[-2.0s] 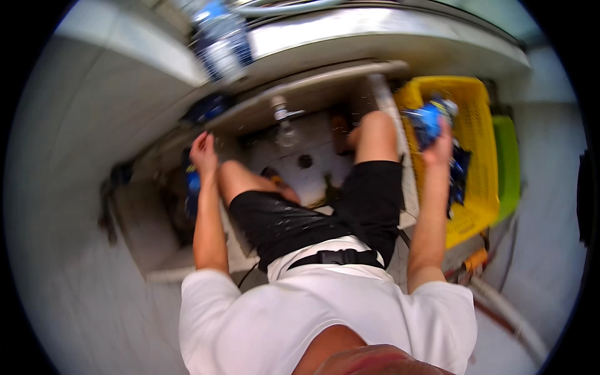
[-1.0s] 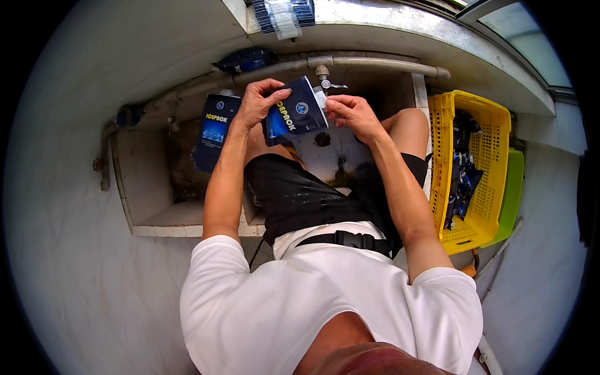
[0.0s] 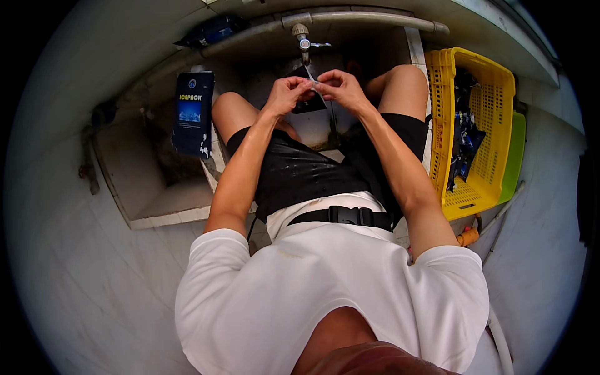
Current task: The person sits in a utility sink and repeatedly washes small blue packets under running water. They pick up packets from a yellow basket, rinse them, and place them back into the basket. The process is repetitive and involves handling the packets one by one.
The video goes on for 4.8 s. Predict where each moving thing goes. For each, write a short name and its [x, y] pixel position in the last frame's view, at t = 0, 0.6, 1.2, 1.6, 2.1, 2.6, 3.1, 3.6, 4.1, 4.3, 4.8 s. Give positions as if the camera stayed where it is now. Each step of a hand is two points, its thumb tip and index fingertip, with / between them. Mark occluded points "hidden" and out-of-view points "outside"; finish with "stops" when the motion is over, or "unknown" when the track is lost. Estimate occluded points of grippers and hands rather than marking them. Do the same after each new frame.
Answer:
blue ice pack pouch: [307, 94] [318, 98] [314, 71] [310, 73] [312, 80] [308, 79] [319, 92] [465, 117] hidden hidden hidden
blue ice pack pouch: [192, 112] [192, 112] [192, 112] [192, 112] [192, 112] [192, 112] [192, 112] [192, 112] [195, 99] [227, 81] [321, 96]
left hand: [310, 82]/[312, 85] [302, 75]/[304, 81] [299, 55]/[300, 63] [296, 46]/[298, 49] [297, 47]/[304, 54] [295, 49]/[302, 63] [289, 64]/[297, 62] [180, 74]/[174, 75] [184, 79]/[183, 79] [224, 61]/[222, 60] [302, 82]/[304, 88]
right hand: [317, 84]/[319, 81] [312, 79]/[312, 79] [309, 68]/[312, 54] [316, 69]/[317, 67] [313, 67]/[316, 66] [312, 68]/[315, 65] [340, 83]/[340, 79] [475, 117]/[469, 118] [366, 42]/[364, 33] [273, 55]/[270, 52] [304, 95]/[311, 95]

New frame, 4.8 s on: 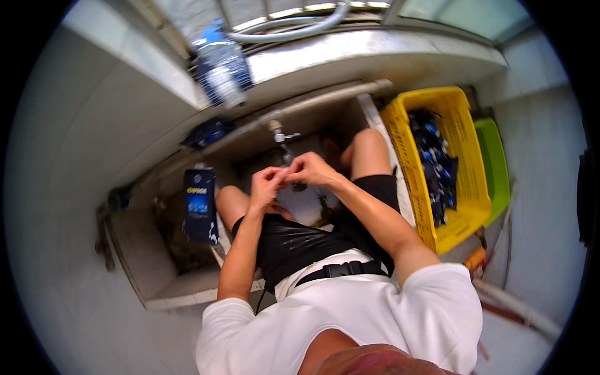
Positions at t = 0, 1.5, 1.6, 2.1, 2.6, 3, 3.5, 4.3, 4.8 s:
blue ice pack pouch: [289, 178] [271, 156] [273, 156] [277, 160] [275, 168] [273, 174] [343, 124] hidden hidden
blue ice pack pouch: [199, 204] [199, 204] [199, 204] [199, 204] [199, 204] [199, 204] [199, 204] [186, 218] [186, 200]
left hand: [269, 172]/[273, 175] [260, 150]/[262, 158] [262, 151]/[265, 158] [256, 141]/[263, 142] [257, 142]/[269, 149] [252, 147]/[265, 157] [264, 156]/[263, 152] [173, 191]/[165, 194] [186, 174]/[184, 173]
right hand: [274, 182]/[279, 180] [271, 158]/[272, 152] [272, 159]/[275, 153] [274, 157]/[277, 154] [275, 156]/[277, 154] [272, 161]/[275, 153] [357, 121]/[347, 119] [292, 144]/[290, 145] [251, 161]/[248, 160]

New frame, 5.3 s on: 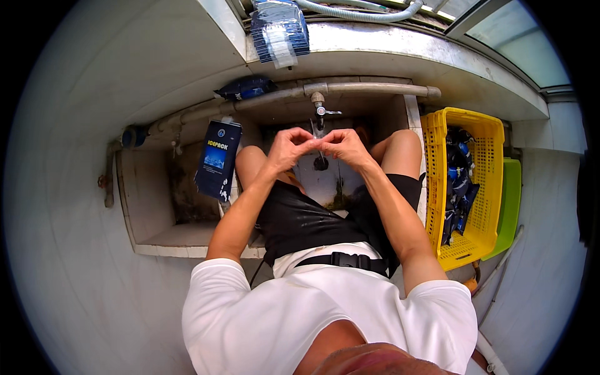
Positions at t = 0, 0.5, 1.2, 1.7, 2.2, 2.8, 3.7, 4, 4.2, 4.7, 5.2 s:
blue ice pack pouch: [318, 147] [320, 149] [318, 141] [323, 137] [325, 140] [316, 141] [471, 164] [462, 176] hidden hidden hidden
blue ice pack pouch: [217, 159] [217, 159] [217, 159] [217, 159] [217, 159] [217, 159] [217, 159] [210, 158] [210, 140] [291, 143] [313, 152]
left hand: [315, 137]/[312, 136] [322, 145]/[323, 148] [316, 123]/[316, 130] [318, 124]/[318, 130] [316, 111]/[320, 119] [311, 111]/[317, 125] [211, 119]/[203, 120] [212, 131]/[205, 133] [219, 121]/[214, 120] [299, 118]/[294, 112] [318, 142]/[321, 145]
right hand: [321, 142]/[323, 143] [327, 148]/[327, 149] [327, 127]/[326, 127] [325, 132]/[330, 131] [329, 133]/[330, 132] [325, 133]/[327, 131] [482, 159]/[470, 153] [465, 172]/[458, 182] [458, 149]/[461, 149] [324, 130]/[322, 132] [320, 146]/[325, 148]

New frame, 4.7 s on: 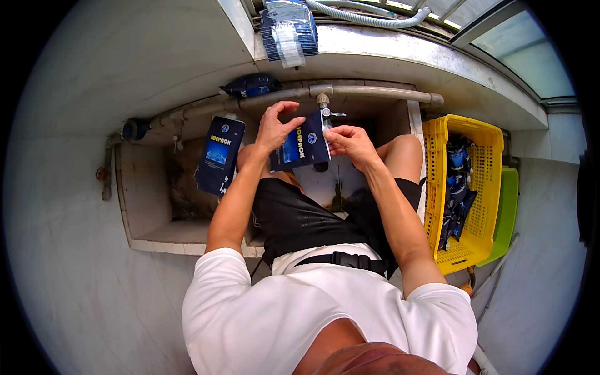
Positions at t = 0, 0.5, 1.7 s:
blue ice pack pouch: [298, 142] [317, 152] [332, 147]
left hand: [304, 119]/[299, 112] [321, 143]/[324, 146] [321, 127]/[320, 135]
right hand: [329, 132]/[326, 133] [323, 147]/[327, 149] [331, 132]/[330, 132]

